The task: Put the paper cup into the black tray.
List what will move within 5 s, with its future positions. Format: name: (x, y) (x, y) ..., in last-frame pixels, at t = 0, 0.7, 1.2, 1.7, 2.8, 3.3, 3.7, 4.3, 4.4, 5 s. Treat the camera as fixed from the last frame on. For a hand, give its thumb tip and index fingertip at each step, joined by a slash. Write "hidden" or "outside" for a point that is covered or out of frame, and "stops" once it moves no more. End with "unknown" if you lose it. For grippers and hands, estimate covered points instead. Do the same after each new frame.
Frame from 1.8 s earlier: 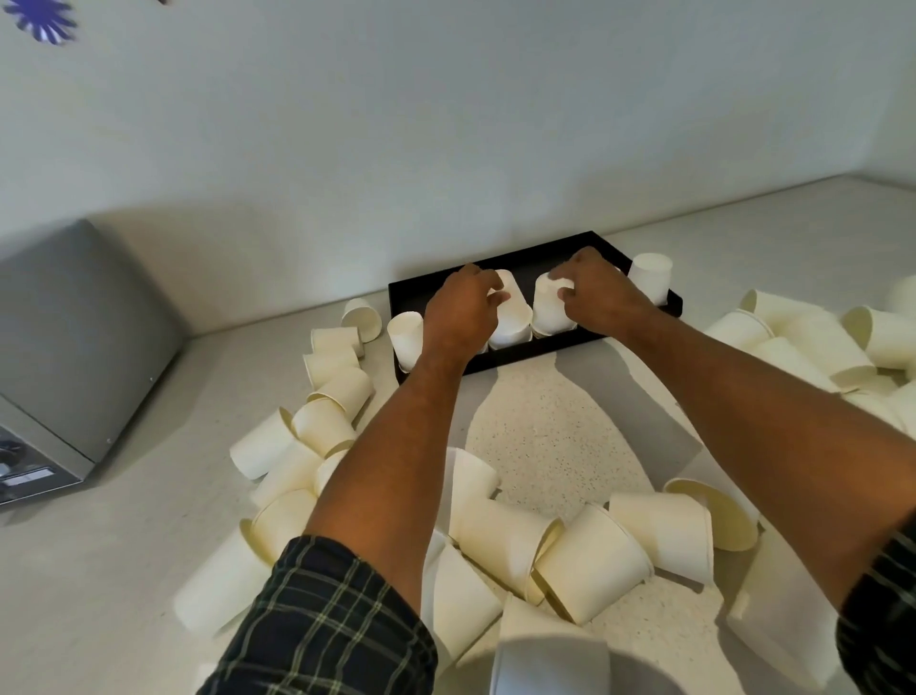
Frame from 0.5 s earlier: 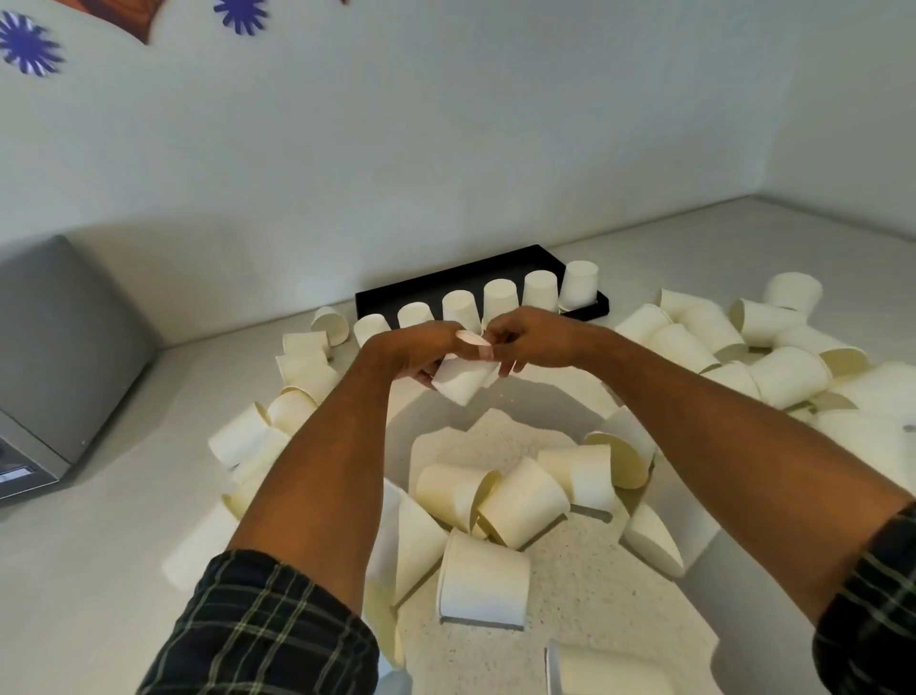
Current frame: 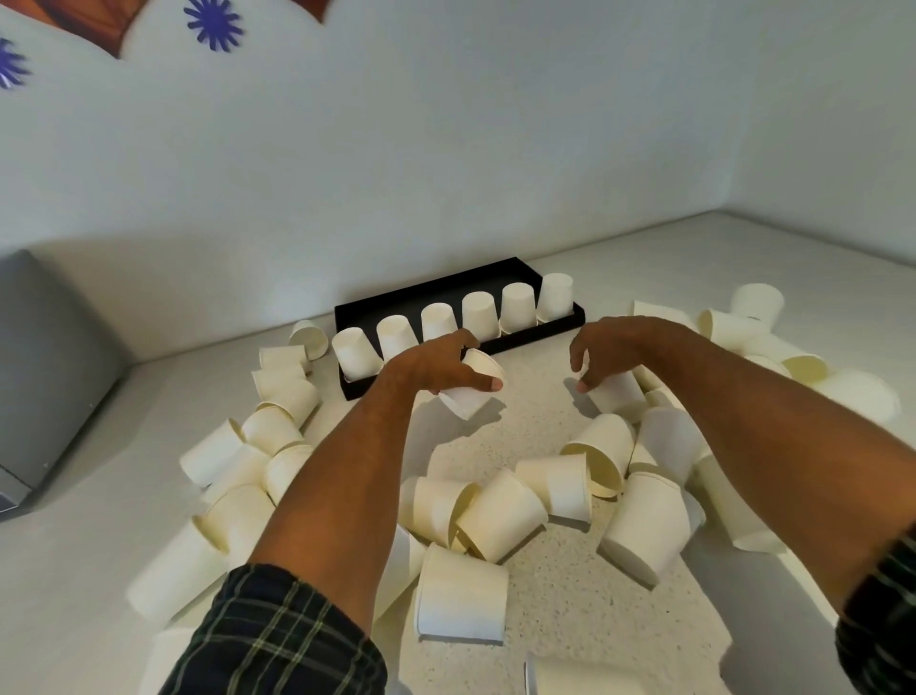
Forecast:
small white paper cup: (471, 384) (473, 340) (476, 296) (479, 303) (480, 316) stops
small white paper cup: (615, 391) (551, 379) (534, 280) (519, 279) (521, 300) (521, 300) (521, 300) hidden hidden hidden
small white paper cup: hidden hidden (600, 349) (600, 349) (600, 349) (605, 342) (592, 335) (536, 266) (529, 263) (526, 298)
small white paper cup: hidden hidden hidden hidden (648, 365) (642, 370) (627, 373) (592, 371) (583, 360) (572, 266)
left hand: (498, 382)/(478, 346) (489, 353)/(455, 319) (490, 298)/(464, 271) (482, 301)/(465, 272) (593, 320)/(580, 303) (611, 357)/(599, 324) (602, 353)/(587, 317) (544, 274)/(527, 232) (535, 268)/(516, 231) (514, 306)/(522, 285)
right hand: (579, 388)/(580, 371) (539, 395)/(530, 347) (519, 296)/(540, 261) (512, 286)/(528, 254) (608, 334)/(630, 314) (647, 363)/(635, 347) (624, 369)/(620, 352) (585, 383)/(585, 356) (579, 369)/(577, 344) (569, 282)/(591, 247)

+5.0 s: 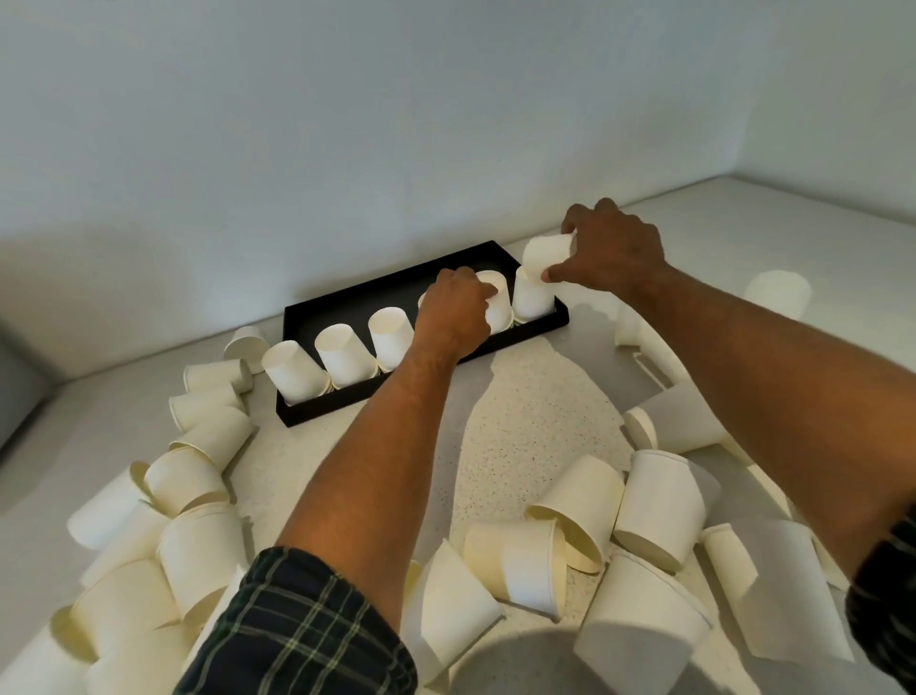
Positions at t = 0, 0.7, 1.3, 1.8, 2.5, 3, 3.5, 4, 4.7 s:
small white paper cup: (548, 257) (526, 289) stops
small white paper cup: (185, 480) (185, 480) (185, 480) (185, 480) hidden hidden (151, 496) (174, 464) (206, 364)
small white paper cup: (218, 436) (218, 436) (218, 436) (218, 436) (212, 448) (208, 458) (215, 459) (253, 456) (290, 376)
left hand: (478, 309)/(488, 282) (438, 324)/(439, 280) (326, 356)/(322, 326) (158, 435)/(138, 401) (207, 448)/(186, 419) (190, 495)/(188, 436) (190, 482)/(199, 426) (219, 440)/(206, 419) (249, 359)/(207, 331)
right hand: (543, 278)/(570, 232) (539, 287)/(531, 264) (360, 336)/(360, 329) (225, 441)/(211, 393) (233, 459)/(196, 420) (224, 483)/(218, 421) (227, 491)/(232, 422) (256, 475)/(265, 411) (291, 393)/(294, 341)

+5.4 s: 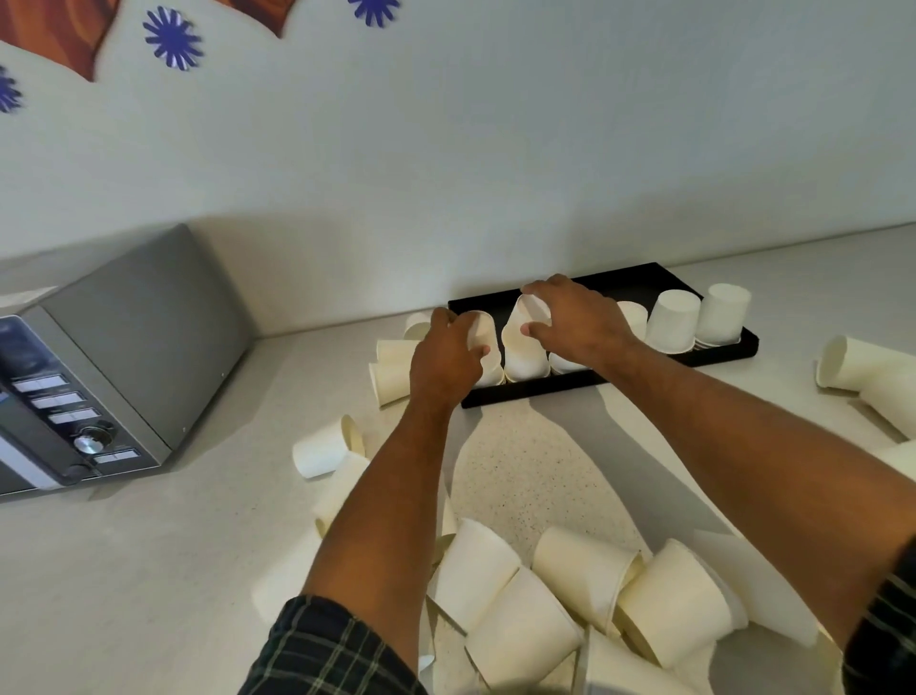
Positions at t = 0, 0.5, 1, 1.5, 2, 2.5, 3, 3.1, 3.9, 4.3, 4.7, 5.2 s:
small white paper cup: (525, 330) (522, 349) (523, 352) (526, 356) (526, 356) (526, 356) (526, 356) (526, 356) hidden hidden hidden hidden
small white paper cup: (326, 447) (326, 447) (326, 447) (346, 437) (366, 419) (417, 358) (513, 316) (518, 315) (532, 345) (523, 344) stops
small white paper cup: (422, 506) (422, 506) (422, 506) (417, 507) (457, 457) (481, 426) (590, 323) (592, 314) (574, 335) stops
small white paper cup: (396, 350) (396, 350) (396, 350) (396, 350) (396, 350) (396, 350) (396, 350) (396, 350) (396, 350) (396, 350) (396, 350) (400, 370)
left hand: (483, 344)/(474, 312) (478, 367)/(470, 338) (372, 402)/(367, 359) (342, 468)/(350, 414) (384, 449)/(361, 394) (440, 381)/(401, 337) (523, 329)/(497, 286) (530, 326)/(502, 284) (520, 369)/(526, 327) (440, 350)/(428, 317) (402, 384)/(377, 330) (399, 383)/(398, 351)
right hand: (524, 328)/(527, 289) (543, 367)/(521, 329) (474, 381)/(460, 344) (405, 532)/(362, 473) (457, 478)/(421, 428) (495, 455)/(476, 398) (584, 324)/(609, 289) (589, 312)/(617, 285) (576, 319)/(577, 312) (556, 333)/(565, 307) (453, 327)/(450, 309) (425, 393)/(411, 362)

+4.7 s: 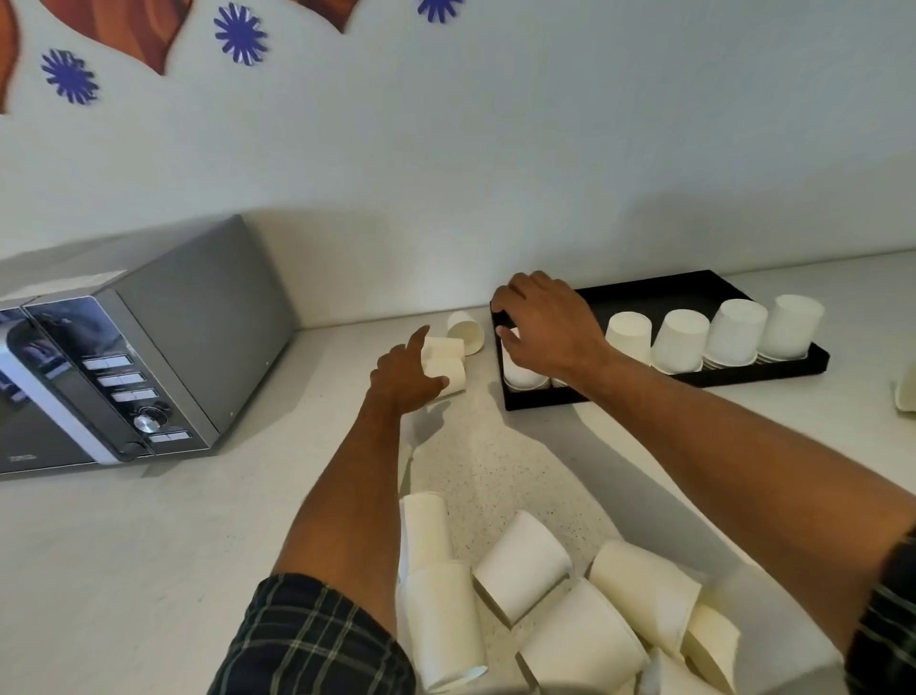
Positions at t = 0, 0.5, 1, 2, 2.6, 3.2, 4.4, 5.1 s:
small white paper cup: (445, 348) (446, 369) (446, 389) (484, 400) (677, 262) (689, 316) (682, 338) (682, 338)
small white paper cup: (445, 374) (445, 378) (427, 397) hidden (482, 388) (474, 338) (447, 365) (412, 403)
small white paper cup: (465, 332) (465, 332) (465, 332) (465, 332) (465, 332) hidden (458, 328) (465, 377)
left hand: (447, 383)/(424, 327) (444, 381)/(443, 349) (434, 364)/(439, 362) (486, 367)/(460, 343) (499, 367)/(464, 346) (487, 350)/(457, 332) (464, 363)/(436, 336) (424, 385)/(425, 359)
right hand: (506, 328)/(504, 309) (470, 392)/(456, 361) (455, 409)/(447, 364) (506, 414)/(473, 370) (693, 279)/(705, 237) (688, 313)/(691, 281) (466, 350)/(474, 339) (436, 358)/(439, 348)

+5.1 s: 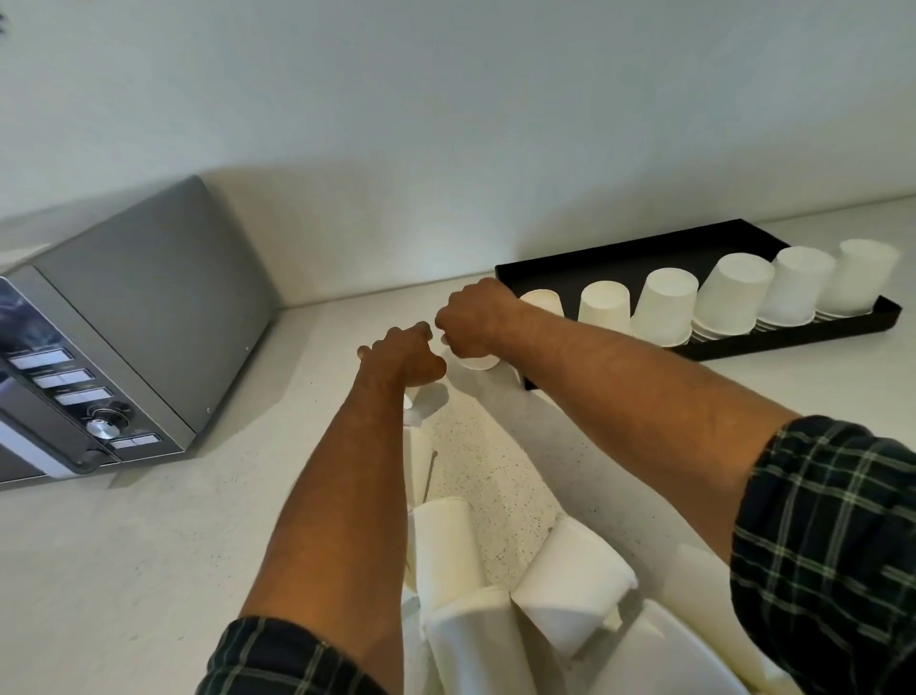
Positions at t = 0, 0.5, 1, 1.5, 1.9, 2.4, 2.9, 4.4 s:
small white paper cup: (418, 387) (424, 354) (451, 310) (687, 216) (876, 224) (864, 250) (835, 279) (825, 282)
small white paper cup: (475, 353) (497, 368) (524, 387) (827, 240) outside outside (884, 270) (892, 273)
left hand: (430, 364)/(428, 334) (426, 368)/(422, 333) (466, 312)/(441, 272) (706, 182)/(655, 145) (885, 219)/(868, 166) (863, 236)/(859, 203) (811, 306)/(822, 261) (438, 466)/(415, 418)
right hand: (442, 333)/(444, 321) (434, 356)/(430, 331) (474, 385)/(477, 330) (793, 200)/(808, 140) outside outside (908, 283)/(884, 261) (510, 555)/(438, 531)

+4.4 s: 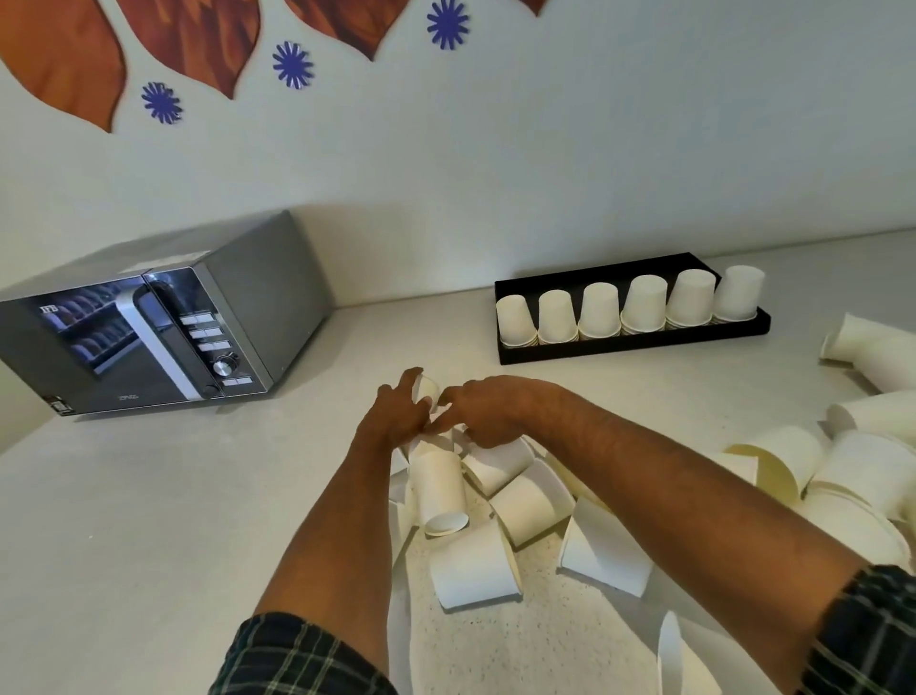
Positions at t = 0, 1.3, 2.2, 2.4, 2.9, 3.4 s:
small white paper cup: (424, 393) (478, 350) (537, 282) (553, 281) (564, 300) (561, 307)
small white paper cup: (437, 444) (537, 394) (553, 376) (577, 348) (612, 283) (602, 296)
left hand: (429, 397)/(419, 369) (486, 358)/(459, 330) (549, 291)/(521, 261) (560, 290)/(537, 260) (559, 296)/(552, 267) (552, 318)/(553, 290)
right hand: (462, 437)/(423, 423) (554, 373)/(526, 358) (553, 400)/(543, 359) (563, 361)/(564, 316) (597, 292)/(623, 262) (608, 285)/(611, 260)

